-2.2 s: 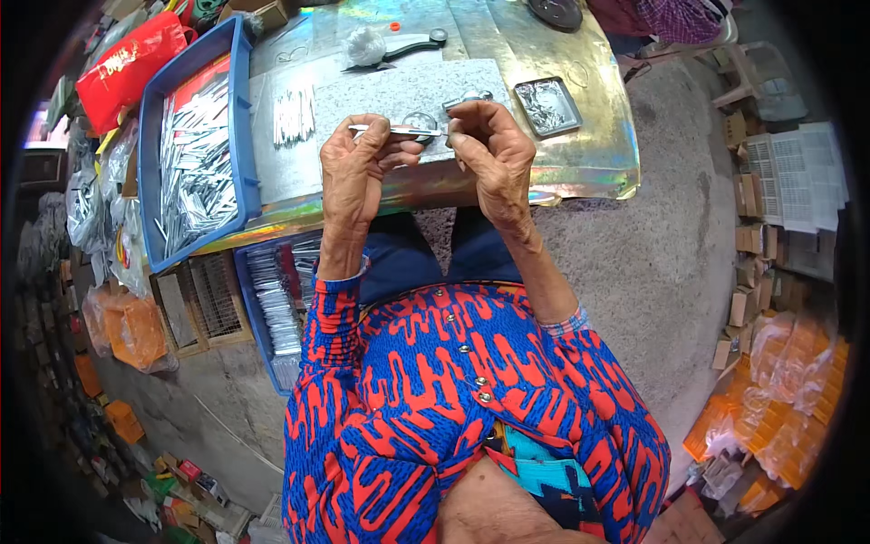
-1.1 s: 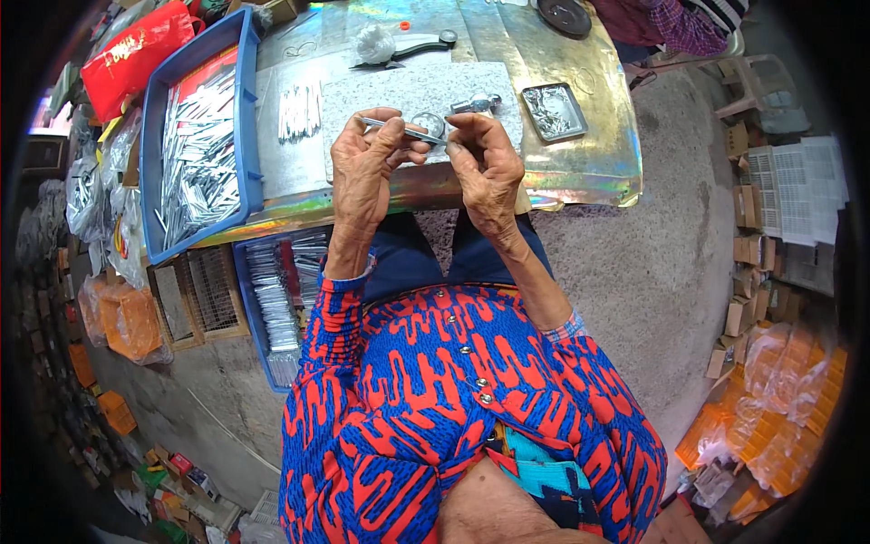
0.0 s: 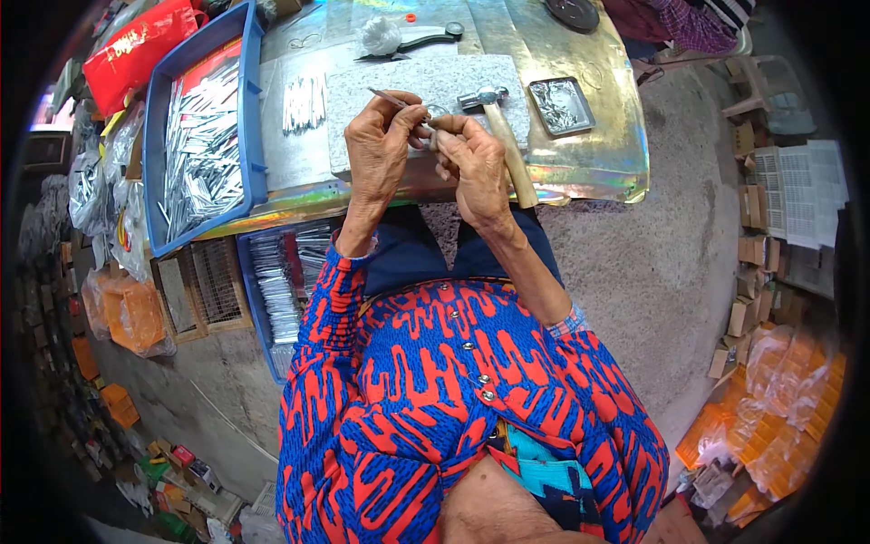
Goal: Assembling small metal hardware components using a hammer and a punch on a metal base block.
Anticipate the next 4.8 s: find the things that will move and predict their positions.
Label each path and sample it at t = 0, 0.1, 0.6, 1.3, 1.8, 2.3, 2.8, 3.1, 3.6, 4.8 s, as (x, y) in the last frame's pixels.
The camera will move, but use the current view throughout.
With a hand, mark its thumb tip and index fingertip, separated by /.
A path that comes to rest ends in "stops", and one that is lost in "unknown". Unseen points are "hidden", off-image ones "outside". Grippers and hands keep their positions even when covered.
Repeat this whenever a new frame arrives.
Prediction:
ball-peen hammer with wooden handle: (504, 139) (504, 139) (504, 139) (504, 139) (504, 139) (504, 139) (504, 139) (497, 142) (511, 85) (503, 144)
slim silver metal tweezers: (402, 107) (405, 106) (410, 89) (410, 85) (436, 88) (437, 99) (437, 110) (439, 118) (439, 117) (426, 72)
left hand: (420, 110)/(420, 105) (421, 103)/(421, 98) (421, 92)/(422, 94) (424, 90)/(426, 91) (436, 102)/(436, 97) (430, 108)/(426, 110) (434, 102)/(436, 101) (440, 104)/(441, 103) (438, 105)/(440, 104) (433, 96)/(440, 100)
right hand: (442, 133)/(436, 133) (439, 137)/(431, 123) (461, 145)/(457, 124) (469, 150)/(466, 130) (463, 103)/(457, 83) (427, 104)/(426, 106) (435, 143)/(451, 128) (513, 157)/(529, 148) (530, 139)/(534, 128) (500, 99)/(489, 86)

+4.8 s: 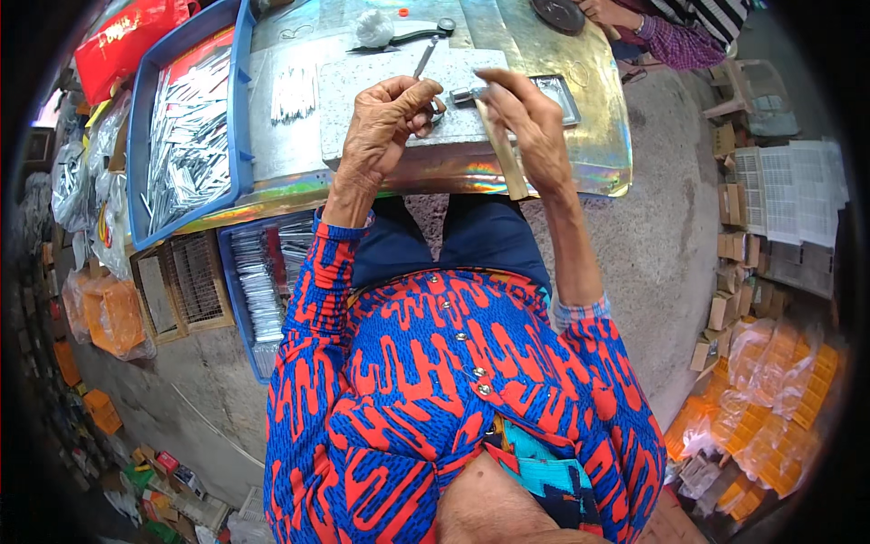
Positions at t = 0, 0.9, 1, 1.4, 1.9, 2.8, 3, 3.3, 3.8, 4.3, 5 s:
slim silver metal tweezers: (424, 63) (462, 93) (464, 98) (314, 80) hidden hidden hidden hidden hidden hidden hidden
slim silver metal tweezers: hidden hidden hidden hidden hidden hidden hidden hidden (385, 91) (438, 140) (450, 135)
left hand: (430, 85)/(436, 90) (449, 109)/(465, 115) (456, 112)/(471, 122) (331, 97)/(332, 95) (308, 91)/(302, 87) (228, 142)/(229, 142) (232, 154)/(232, 154) (228, 155)/(227, 159) (370, 114)/(367, 103) (423, 137)/(421, 129) (447, 132)/(442, 118)
right hand: (496, 90)/(485, 79) (481, 63)/(460, 73) (478, 60)/(459, 78) (428, 128)/(411, 106) (401, 540)/(401, 519) (563, 119)/(553, 110) (563, 129)/(553, 124) (567, 127)/(559, 121) (468, 97)/(457, 82) (475, 134)/(466, 135) (465, 156)/(453, 160)

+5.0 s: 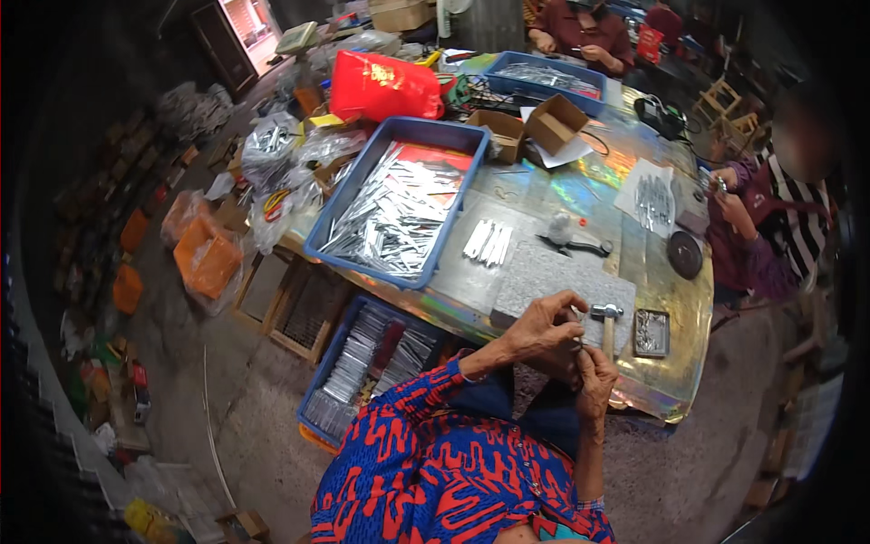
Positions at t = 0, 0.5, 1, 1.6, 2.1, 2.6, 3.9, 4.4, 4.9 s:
slim silver metal tweezers: (579, 333) (582, 328) (557, 313) (553, 308) (558, 304) (563, 301) (572, 309) (573, 311) (563, 306)
left hand: (580, 331)/(580, 320) (583, 344)/(583, 343) (567, 326)/(567, 322) (563, 322)/(562, 320) unknown
right hand: (581, 351)/(572, 351) (587, 359)/(578, 366) (612, 364)/(603, 364) (643, 341)/(649, 337) (649, 331)/(650, 331) (652, 332)/(651, 326) (605, 328)/(602, 328) (600, 325)/(599, 328) (597, 323)/(598, 328)

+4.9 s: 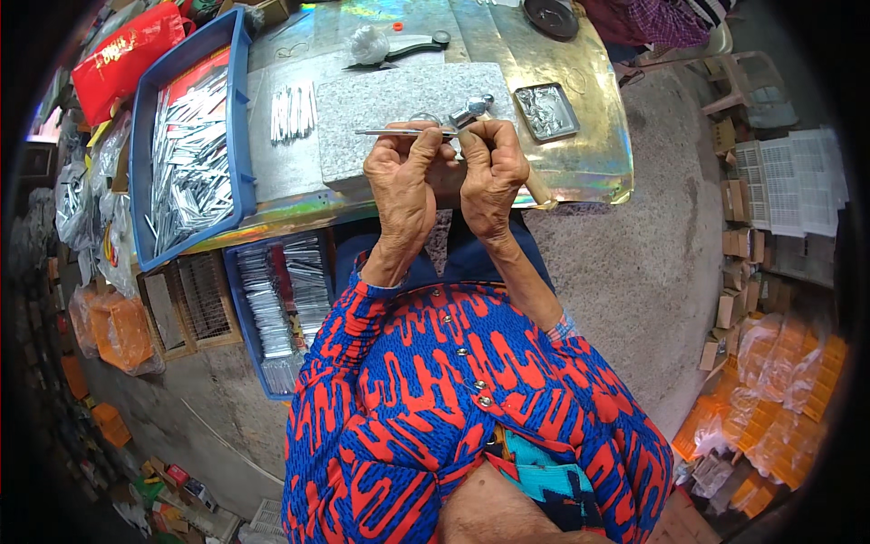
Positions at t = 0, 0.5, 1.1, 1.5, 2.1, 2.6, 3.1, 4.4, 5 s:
ball-peen hammer with wooden handle: (523, 169) (523, 169) (523, 169) (523, 169) (523, 169) (523, 169) hidden (505, 115) (514, 123)
slim silver metal tweezers: (404, 132) (390, 131) (383, 110) (387, 98) (393, 91) (412, 95) (425, 104) (432, 133) (433, 128)
left hand: (435, 130)/(431, 126) (426, 129)/(420, 125) (406, 114)/(405, 112) (407, 103)/(407, 104) (410, 100)/(411, 102) (421, 107)/(419, 106) (421, 116)/(421, 111) stops
right hand: (464, 131)/(469, 136) (447, 129)/(449, 135) (430, 158)/(422, 130) (486, 154)/(481, 131) (521, 149)/(518, 128) (485, 136)/(482, 115) (426, 82)/(424, 107) (521, 147)/(529, 134) (521, 151)/(530, 145)

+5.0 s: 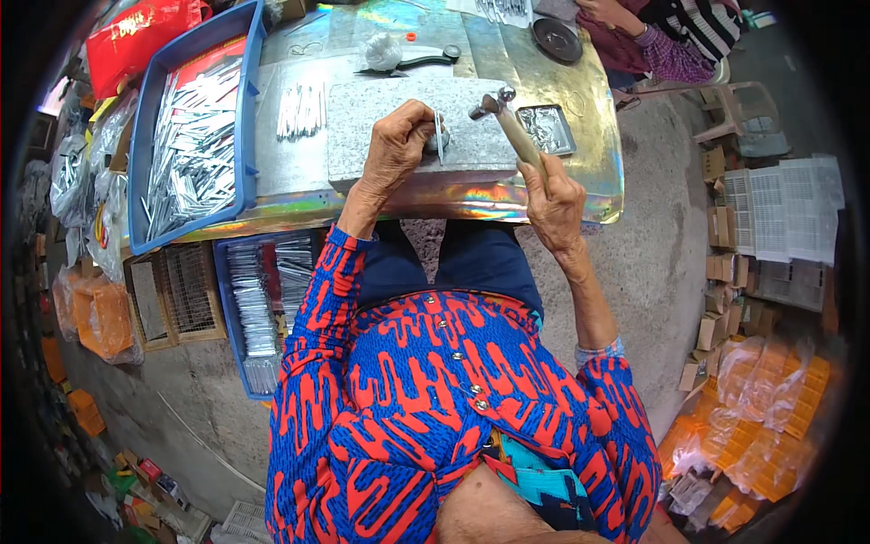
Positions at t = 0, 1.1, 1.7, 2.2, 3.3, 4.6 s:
ball-peen hammer with wooden handle: (519, 139) hidden (504, 171) stops
slim silver metal tweezers: (440, 137) (443, 117) (383, 101) hidden hidden hidden
left hand: (431, 123)/(433, 124) (439, 124)/(437, 138) (385, 115)/(389, 123) (283, 117)/(284, 116) (212, 166)/(211, 175) (408, 137)/(406, 130)
right hand: (523, 166)/(532, 161) (457, 99)/(439, 98) (502, 100)/(474, 101) (523, 141)/(511, 137) (561, 142)/(552, 138) (566, 127)/(566, 129)

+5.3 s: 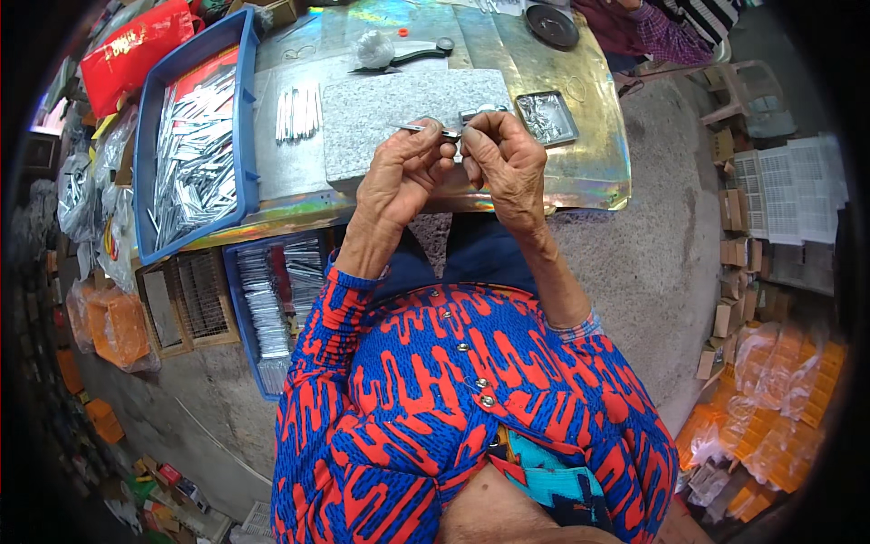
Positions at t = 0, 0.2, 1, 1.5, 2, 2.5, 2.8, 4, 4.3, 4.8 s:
ball-peen hammer with wooden handle: (487, 113) (487, 113) (487, 113) (487, 113) (487, 113) hidden hidden (496, 102) (483, 119) (499, 157)
slim silver metal tweezers: (426, 132) (430, 133) (392, 112) (393, 97) (403, 91) (429, 106) (431, 110) (437, 129) (439, 125) (429, 116)
left hand: (425, 127)/(430, 124) (428, 128)/(433, 124) (413, 113)/(415, 112) (411, 106)/(410, 105) (415, 105)/(418, 106) (427, 119)/(426, 113) (430, 118)/(429, 111) (428, 120)/(426, 118) (429, 120)/(428, 117) (426, 114)/(427, 110)
right hand: (468, 132)/(467, 135) (465, 135)/(467, 137) (439, 151)/(431, 127) (489, 150)/(482, 132) (487, 150)/(481, 134) (458, 106)/(447, 92) (430, 97)/(427, 113) (516, 141)/(512, 141) (503, 157)/(508, 147) (512, 161)/(499, 181)

